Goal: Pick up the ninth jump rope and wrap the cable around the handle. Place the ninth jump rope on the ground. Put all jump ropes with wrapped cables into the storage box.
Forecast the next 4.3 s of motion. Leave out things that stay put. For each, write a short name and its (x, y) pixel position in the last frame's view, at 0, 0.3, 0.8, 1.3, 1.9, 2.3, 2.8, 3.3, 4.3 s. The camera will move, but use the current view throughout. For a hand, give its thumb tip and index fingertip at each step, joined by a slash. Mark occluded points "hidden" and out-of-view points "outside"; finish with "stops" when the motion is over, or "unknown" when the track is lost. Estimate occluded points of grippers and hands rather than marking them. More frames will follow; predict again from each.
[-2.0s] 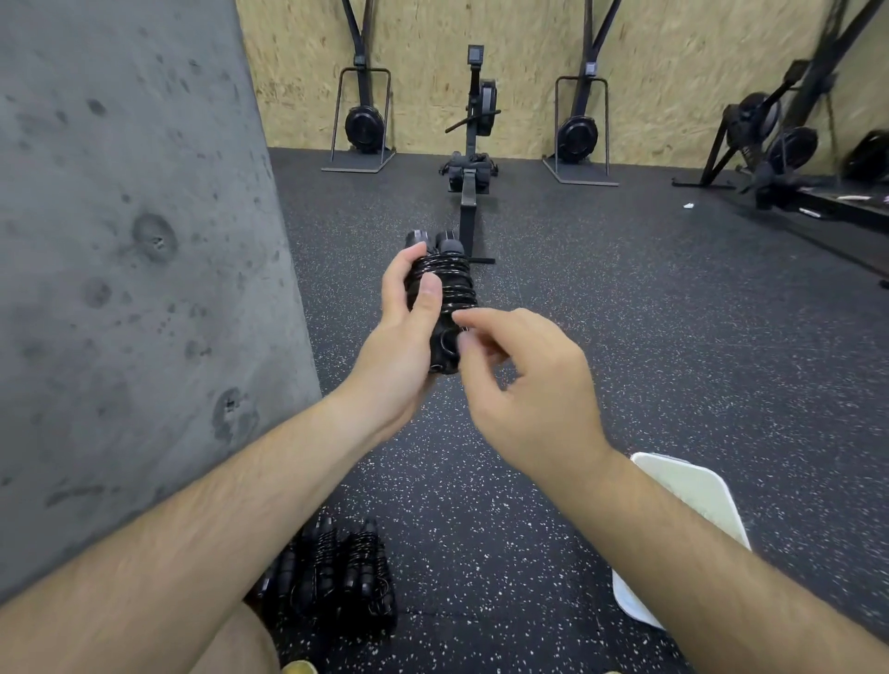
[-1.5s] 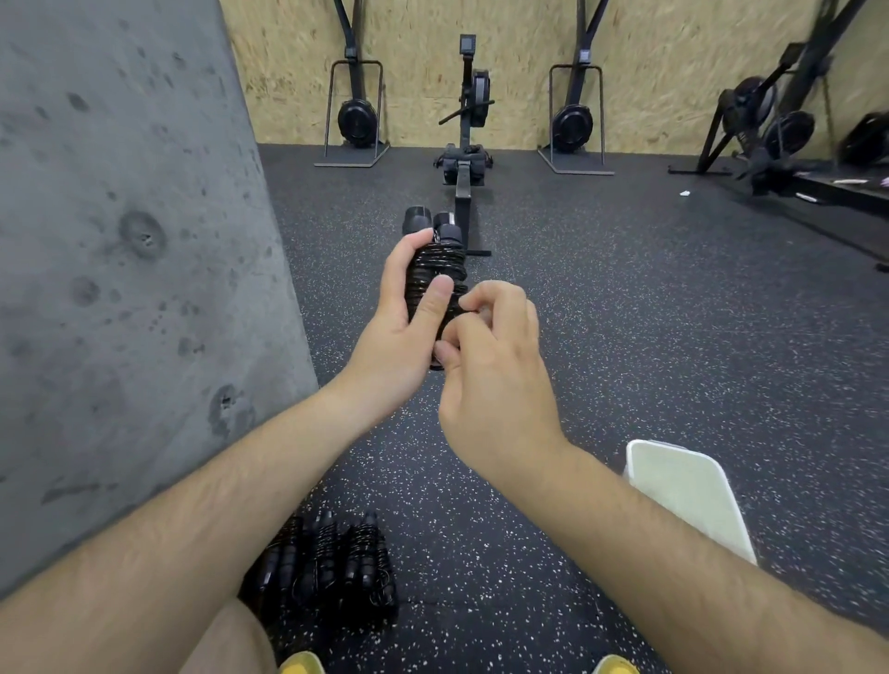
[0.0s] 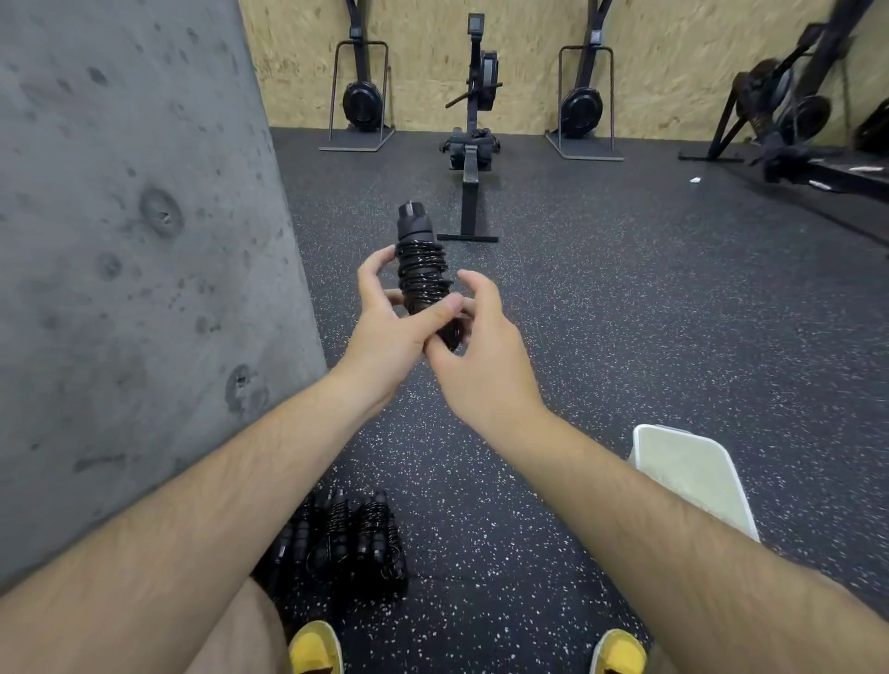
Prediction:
white plastic storage box: (692, 489) (692, 489) (692, 489) (692, 489) (692, 489) (687, 487) (633, 484) (519, 492) (537, 569)
coiled black jump rope: (426, 275) (423, 329) (420, 498) (422, 555) hidden hidden hidden (440, 557) hidden
left hand: (457, 302)/(403, 250) (431, 341)/(423, 298) (416, 520)/(420, 485) (424, 570)/(423, 561) (588, 445)/(591, 456) (651, 530)/(663, 520) (599, 538)/(598, 539) (511, 580)/(517, 573) (489, 553)/(484, 567)
right hand: (427, 331)/(458, 273) (438, 351)/(443, 293) (429, 527)/(432, 483) (430, 559)/(432, 552) (599, 446)/(597, 459) (667, 537)/(669, 524) (627, 549)/(619, 544) (557, 565)/(548, 564) (519, 574)/(518, 568)

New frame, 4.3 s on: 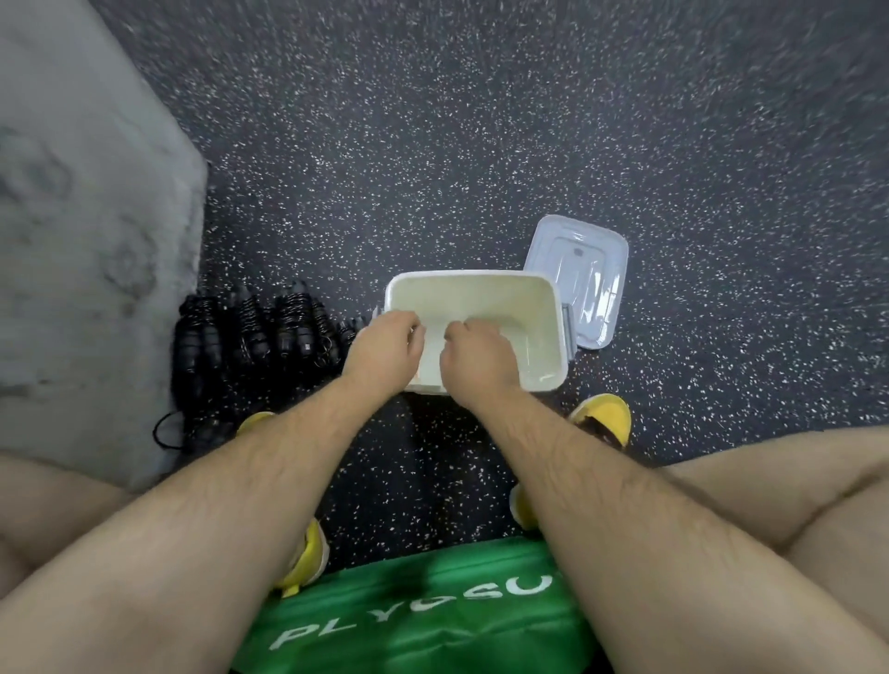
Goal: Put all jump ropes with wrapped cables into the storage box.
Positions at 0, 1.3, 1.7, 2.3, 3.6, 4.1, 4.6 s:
coiled black jump rope: hidden (318, 320) (384, 283) (430, 334) (424, 341) stops
coiled black jump rope: (294, 328) (294, 328) (294, 328) (294, 328) (293, 326) (306, 314) (396, 264)
left hand: (419, 325)/(416, 340) (317, 327)/(313, 320) (384, 296)/(383, 246) (419, 339)/(428, 298) (272, 328)/(304, 285) (280, 323)/(318, 296) (369, 268)/(404, 199)
right hand: (453, 340)/(453, 335) (319, 343)/(342, 298) (378, 309)/(406, 244) (405, 352)/(439, 310) (275, 359)/(310, 313) (294, 337)/(317, 324) (386, 314)/(400, 287)

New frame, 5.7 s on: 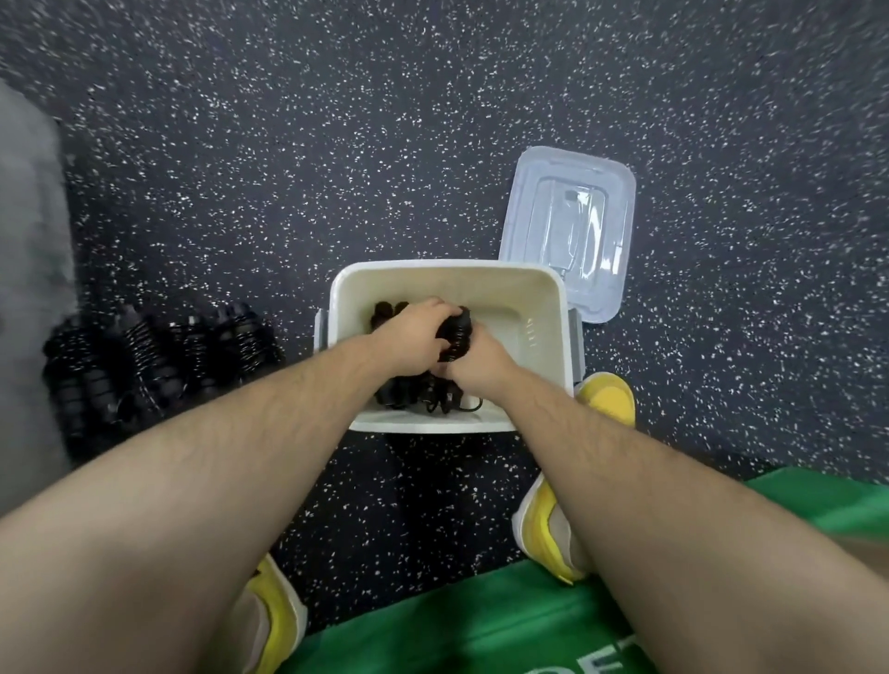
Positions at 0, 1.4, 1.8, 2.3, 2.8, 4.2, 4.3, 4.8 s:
coiled black jump rope: (81, 378) (119, 357) (103, 373) (98, 347) (163, 261) (490, 345) (483, 346) (475, 352)
left hand: (445, 343)/(455, 307) (80, 388)/(45, 346) (125, 400)/(57, 366) (74, 381)/(21, 340) (157, 311)/(93, 247) (487, 382)/(483, 312) (475, 356)/(475, 310) (318, 254)/(289, 186)
right hand: (432, 372)/(441, 339) (79, 390)/(72, 332) (108, 398)/(105, 342) (73, 347)/(88, 298) (141, 284)/(175, 192) (486, 363)/(502, 303) (490, 331)/(491, 305) (325, 247)/(318, 199)

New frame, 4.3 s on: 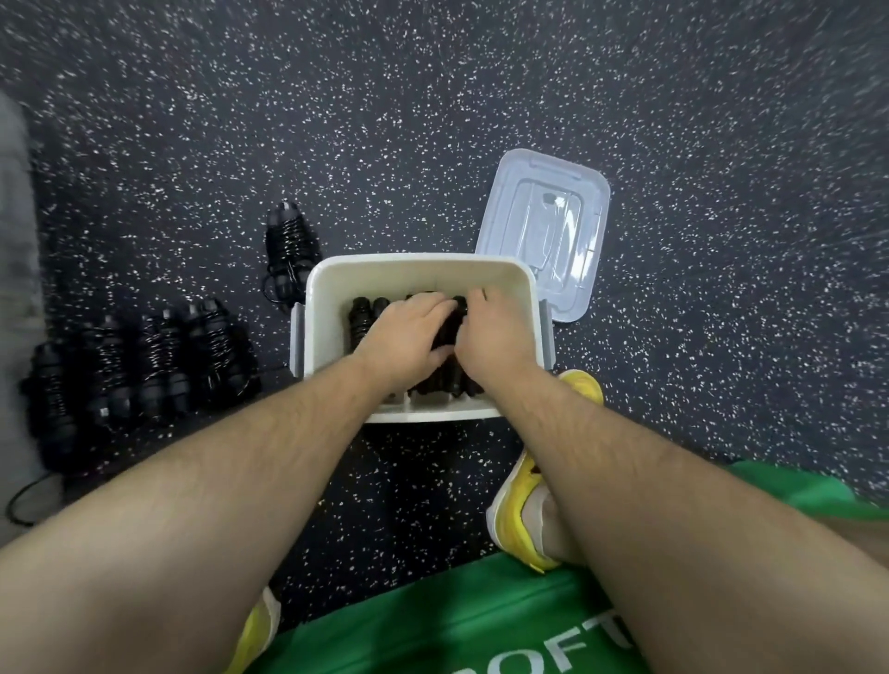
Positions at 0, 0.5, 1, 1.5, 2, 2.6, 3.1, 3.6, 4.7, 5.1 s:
coiled black jump rope: (290, 256) (292, 247) (284, 220) (326, 223) (369, 336) (356, 329) stops
coiled black jump rope: (222, 353) (222, 353) (222, 353) (222, 353) (222, 353) (222, 353) (210, 344) (212, 326) (419, 326) (410, 333)
left hand: (451, 351)/(452, 306) (296, 247)/(267, 179) (304, 271)/(271, 197) (332, 287)/(307, 175) (354, 371)/(359, 301) (265, 337)/(268, 272) (216, 374)/(180, 334) (212, 351)/(179, 311) (424, 369)/(404, 301) (403, 342)/(392, 291)
right hand: (466, 326)/(467, 301) (302, 240)/(296, 192) (296, 253)/(291, 177) (315, 265)/(337, 144) (362, 358)/(380, 289) (284, 322)/(275, 263) (212, 378)/(219, 315) (206, 337)/(224, 303) (406, 331)/(427, 278) (412, 308)/(412, 284)

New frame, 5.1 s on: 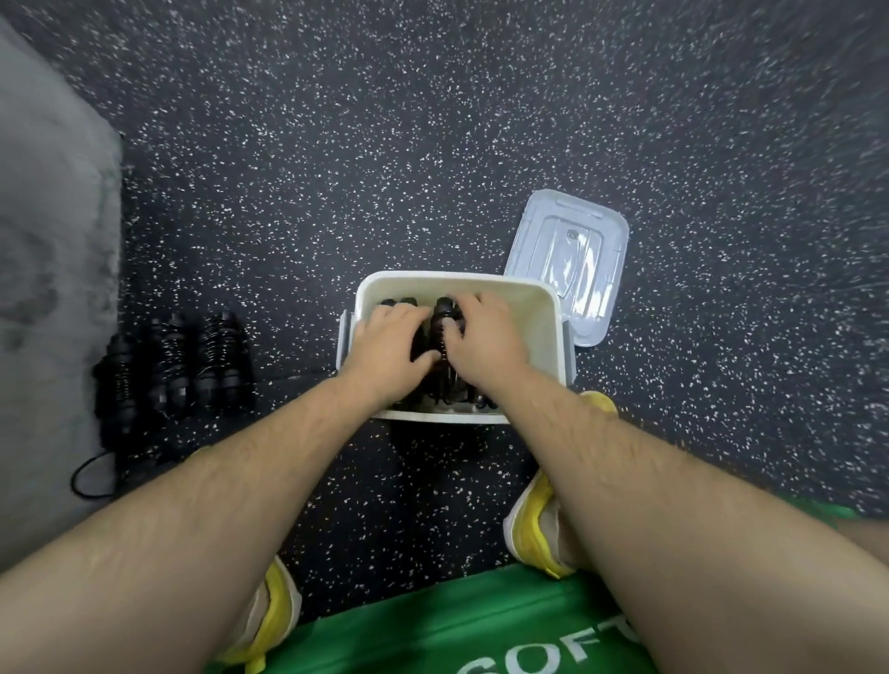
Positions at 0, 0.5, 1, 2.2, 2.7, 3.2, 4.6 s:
coiled black jump rope: (221, 364) (223, 357) (226, 351) (499, 330) (494, 346) (504, 339) (504, 339)
coiled black jump rope: (169, 367) (169, 367) (169, 367) (169, 367) (169, 367) (169, 367) (346, 286)
left hand: (439, 349)/(431, 305) (231, 358)/(203, 321) (217, 372)/(191, 347) (491, 361)/(490, 303) (482, 344)/(487, 319) (255, 319)/(263, 304) (342, 335)/(325, 252)
right hand: (449, 320)/(449, 299) (252, 351)/(255, 310) (224, 378)/(222, 340) (486, 367)/(509, 302) (494, 343)/(494, 313) (273, 327)/(266, 285) (318, 359)/(366, 241)

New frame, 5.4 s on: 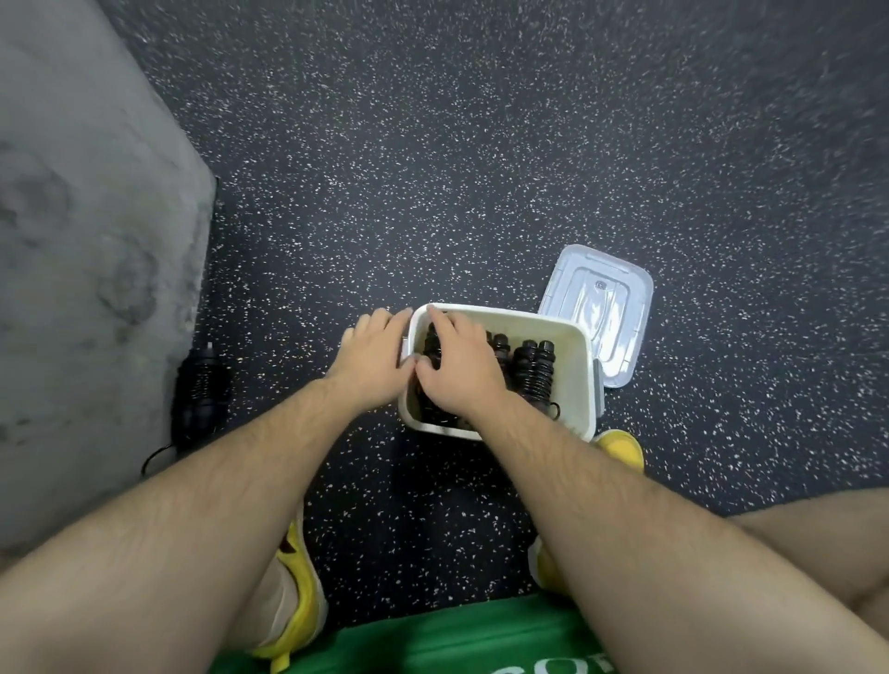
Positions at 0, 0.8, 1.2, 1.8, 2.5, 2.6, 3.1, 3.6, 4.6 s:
coiled black jump rope: (200, 396) (210, 379) (244, 344) (489, 348) (513, 368) (513, 368) (513, 368) (513, 368) hidden
coiled black jump rope: hidden hidden (195, 502) hidden hidden hidden (185, 464) (196, 492) (501, 339)
left hand: (418, 351)/(409, 306) (228, 394)/(171, 370) (270, 365)/(227, 339) (480, 377)/(471, 311) (444, 346)/(437, 301) (396, 349)/(385, 302) (205, 455)/(183, 422) (226, 485)/(200, 462) (484, 352)/(473, 304)
right hand: (421, 353)/(433, 302) (239, 408)/(235, 359) (262, 375)/(265, 312) (468, 393)/(513, 311) (453, 344)/(458, 298) (403, 348)/(406, 305) (198, 448)/(189, 404) (236, 458)/(225, 409) (473, 369)/(515, 294)

